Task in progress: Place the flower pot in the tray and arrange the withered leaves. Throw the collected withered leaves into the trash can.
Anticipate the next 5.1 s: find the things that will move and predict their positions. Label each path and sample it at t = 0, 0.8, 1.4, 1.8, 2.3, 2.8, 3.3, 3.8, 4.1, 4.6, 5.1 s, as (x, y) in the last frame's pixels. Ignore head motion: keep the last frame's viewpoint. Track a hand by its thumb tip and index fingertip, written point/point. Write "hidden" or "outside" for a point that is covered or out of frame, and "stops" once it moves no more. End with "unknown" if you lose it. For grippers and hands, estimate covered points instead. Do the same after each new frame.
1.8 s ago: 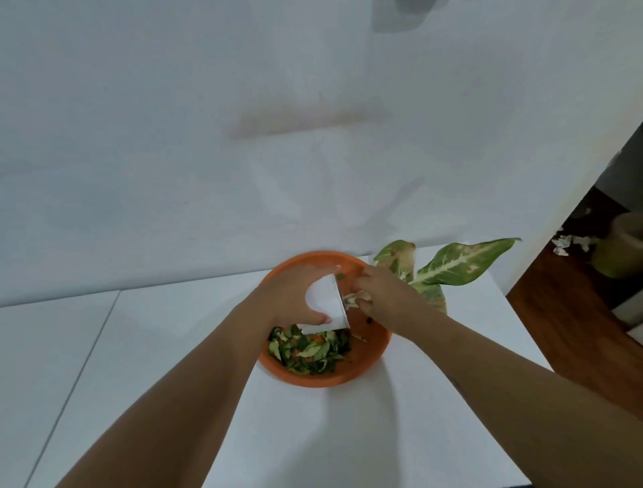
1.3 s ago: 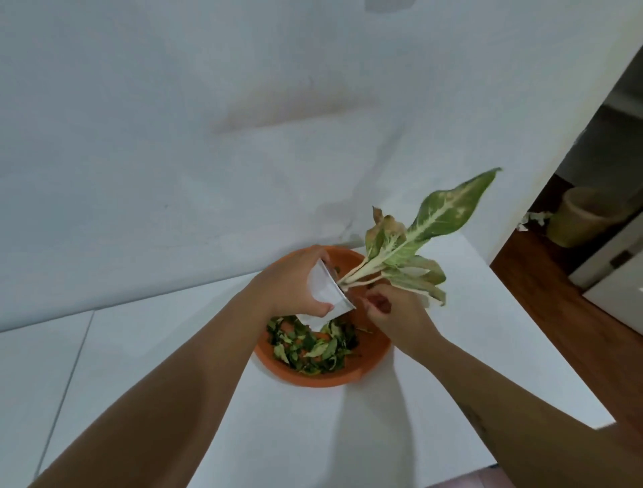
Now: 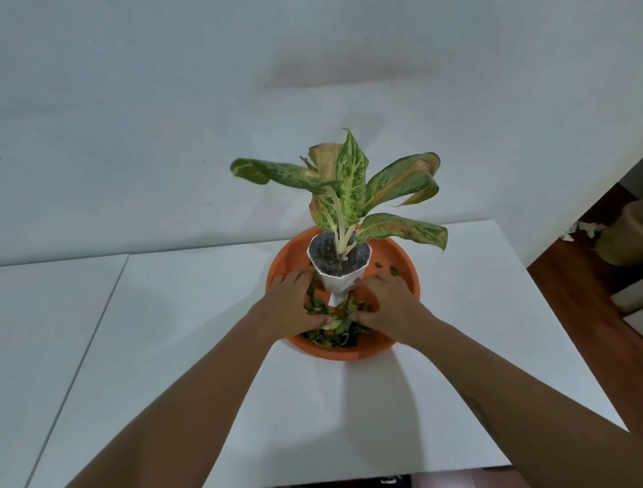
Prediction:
bunch of leaf scraps with pale stem: (321, 322) (328, 312) (325, 283) (322, 281) (395, 287) (546, 314) (613, 341) (592, 362) (550, 384) (495, 402) (492, 395)
bunch of dark green leaf scraps: (347, 323) (351, 316) (371, 287) (380, 291) (452, 287) (598, 309) (638, 354) (623, 359) (580, 375) (505, 390) (494, 394)
left hand: (332, 319)/(316, 280) (318, 316)/(324, 308) (320, 297)/(321, 295) (327, 300)/(328, 301) (404, 305)/(408, 302) (600, 333)/(610, 334) outside outside (597, 395)/(599, 394) (528, 414)/(510, 405) (555, 390)/(566, 393)
right hand: (352, 315)/(355, 286) (364, 315)/(348, 311) (365, 289)/(361, 286) (375, 298)/(368, 292) (460, 297)/(450, 289) (642, 323)/(626, 316) outside outside (617, 382)/(619, 379) (531, 395)/(525, 386) (570, 372)/(574, 373)

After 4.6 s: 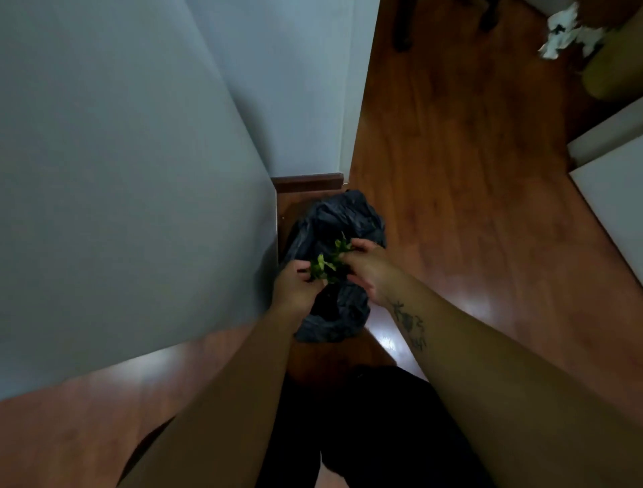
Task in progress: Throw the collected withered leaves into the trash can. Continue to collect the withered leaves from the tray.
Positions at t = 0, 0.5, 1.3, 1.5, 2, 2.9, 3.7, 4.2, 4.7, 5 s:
left hand: (326, 282)/(313, 270) (319, 244)/(326, 248) unknown
right hand: (340, 256)/(345, 244) (355, 212)/(354, 211) unknown

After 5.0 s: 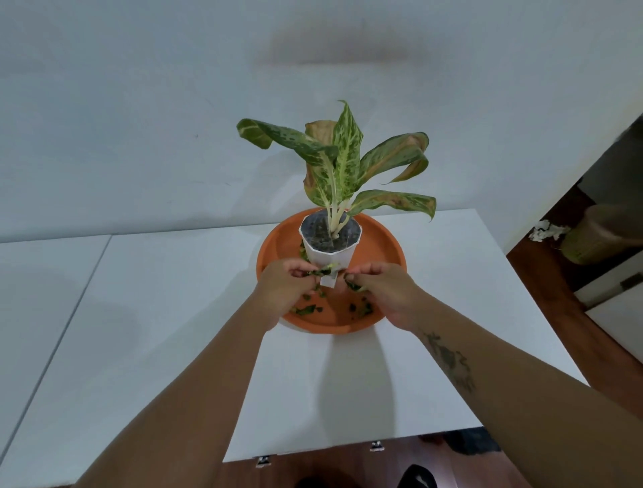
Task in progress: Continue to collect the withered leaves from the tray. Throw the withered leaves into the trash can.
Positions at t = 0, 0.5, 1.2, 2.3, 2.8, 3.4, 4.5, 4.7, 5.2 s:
small clump of green leaf scraps: (321, 271) (317, 269) (344, 265) (564, 289) (529, 318) (476, 365) (472, 381) stops
small clump of green leaf scraps: (353, 282) (359, 274) (384, 268) (585, 284) (552, 311) (501, 361) (475, 382) stops
left hand: (319, 279)/(319, 270) (319, 276)/(318, 270) (359, 276)/(357, 267) (613, 296)/(614, 290) (563, 324)/(564, 321) (497, 369)/(498, 367) (522, 354)/(525, 354) (551, 334)/(557, 334) (589, 290)/(586, 291)
right hand: (348, 278)/(345, 276) (354, 269)/(350, 264) (390, 268)/(386, 265) (628, 283)/(623, 279) (580, 310)/(575, 308) (515, 357)/(514, 355) (544, 352)/(543, 350) (573, 337)/(571, 335) (612, 284)/(608, 284)

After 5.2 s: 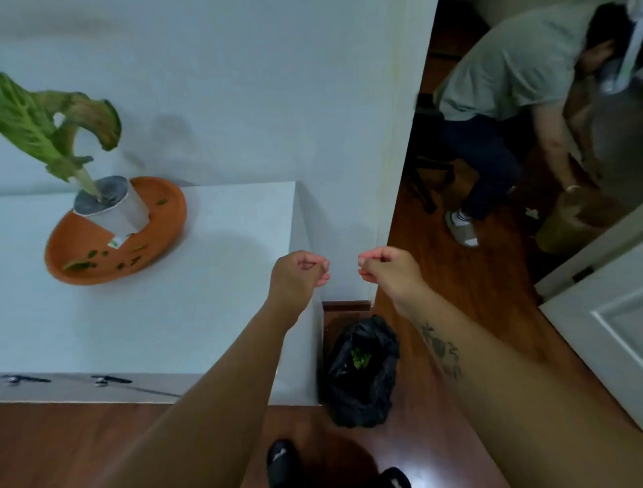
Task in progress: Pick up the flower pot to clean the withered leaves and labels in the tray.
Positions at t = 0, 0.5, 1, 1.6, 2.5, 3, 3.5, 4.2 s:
leafy plant in white pot: (103, 197) (103, 197) (103, 197) (101, 200) (88, 195) (6, 169) outside (13, 170)
left hand: (324, 264)/(325, 264) (168, 258)/(170, 258) (84, 234)/(85, 234) (90, 224)/(70, 186) (88, 210)/(70, 179) (4, 186)/outside outside (13, 184)/outside
right hand: (363, 260)/(360, 259) (218, 237)/(214, 235) (129, 210)/(122, 209) (123, 210)/(124, 205) (132, 210)/(131, 206) (118, 210)/(130, 193) (79, 233)/(87, 216) (105, 224)/(108, 202)

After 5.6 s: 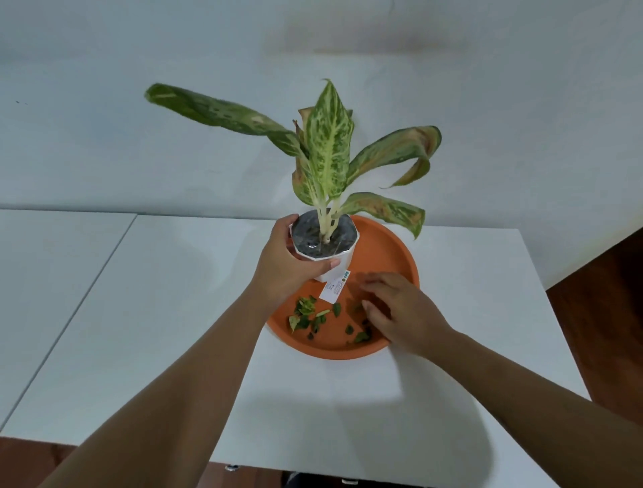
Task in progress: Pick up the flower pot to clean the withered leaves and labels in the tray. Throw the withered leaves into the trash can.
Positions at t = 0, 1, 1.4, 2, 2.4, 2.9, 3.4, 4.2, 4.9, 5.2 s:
leafy plant in white pot: (325, 237) (337, 246) stops
pinch of green leaf bits: (307, 315) (309, 306) (325, 316) (325, 315) (326, 306) (322, 293) (392, 312) outside (581, 420) (532, 431)
pinch of dark leaf bits: (362, 333) (351, 327) (360, 327) (354, 323) (347, 314) (354, 291) (439, 303) outside (596, 401) (544, 418)
left hand: (338, 263)/(304, 217) (324, 330)/(319, 287) (329, 338)/(334, 289) (327, 326)/(332, 310) (317, 307)/(322, 305) (323, 290)/(324, 281) (385, 304)/(385, 299) outside (559, 412)/(563, 411) (516, 432)/(515, 425)
right hand: (365, 302)/(359, 286) (337, 332)/(324, 312) (359, 340)/(342, 298) (350, 335)/(340, 317) (353, 315)/(348, 314) (359, 288)/(356, 286) (433, 297)/(429, 294) outside (586, 398)/(584, 395) (539, 418)/(537, 413)

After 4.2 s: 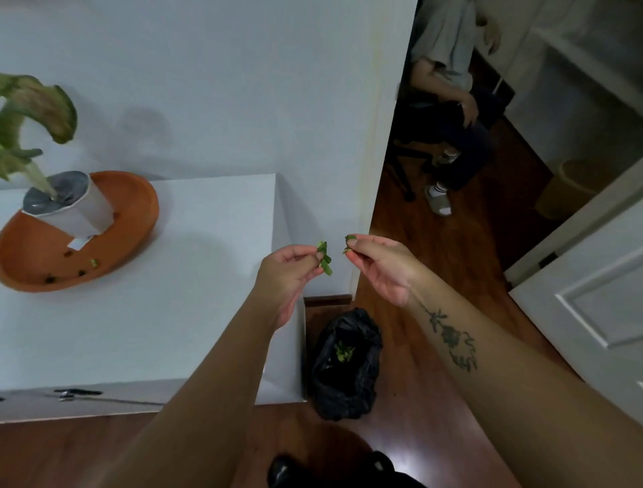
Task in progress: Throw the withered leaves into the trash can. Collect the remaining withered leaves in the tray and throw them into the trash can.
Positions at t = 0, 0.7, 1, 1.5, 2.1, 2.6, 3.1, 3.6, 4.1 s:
pinch of green leaf bits: (323, 258) (348, 333) (342, 355) (344, 355) (344, 355) hidden hidden hidden hidden
pinch of dark leaf bits: (350, 241) (365, 316) (356, 343) hidden hidden hidden hidden hidden hidden
left hand: (319, 255)/(320, 251) (344, 332)/(344, 330) (336, 360)/(337, 354) (333, 349)/(332, 347) (323, 263)/(323, 262) (128, 229)/(128, 231) (2, 242)/(20, 236) (19, 254)/(40, 255) (49, 276)/(63, 272)
right hand: (350, 243)/(347, 239) (364, 316)/(363, 314) (355, 345)/(355, 341) (365, 339)/(365, 338) (352, 262)/(350, 260) (179, 223)/(180, 222) (40, 263)/(54, 261) (29, 274)/(42, 272) (82, 273)/(80, 264)

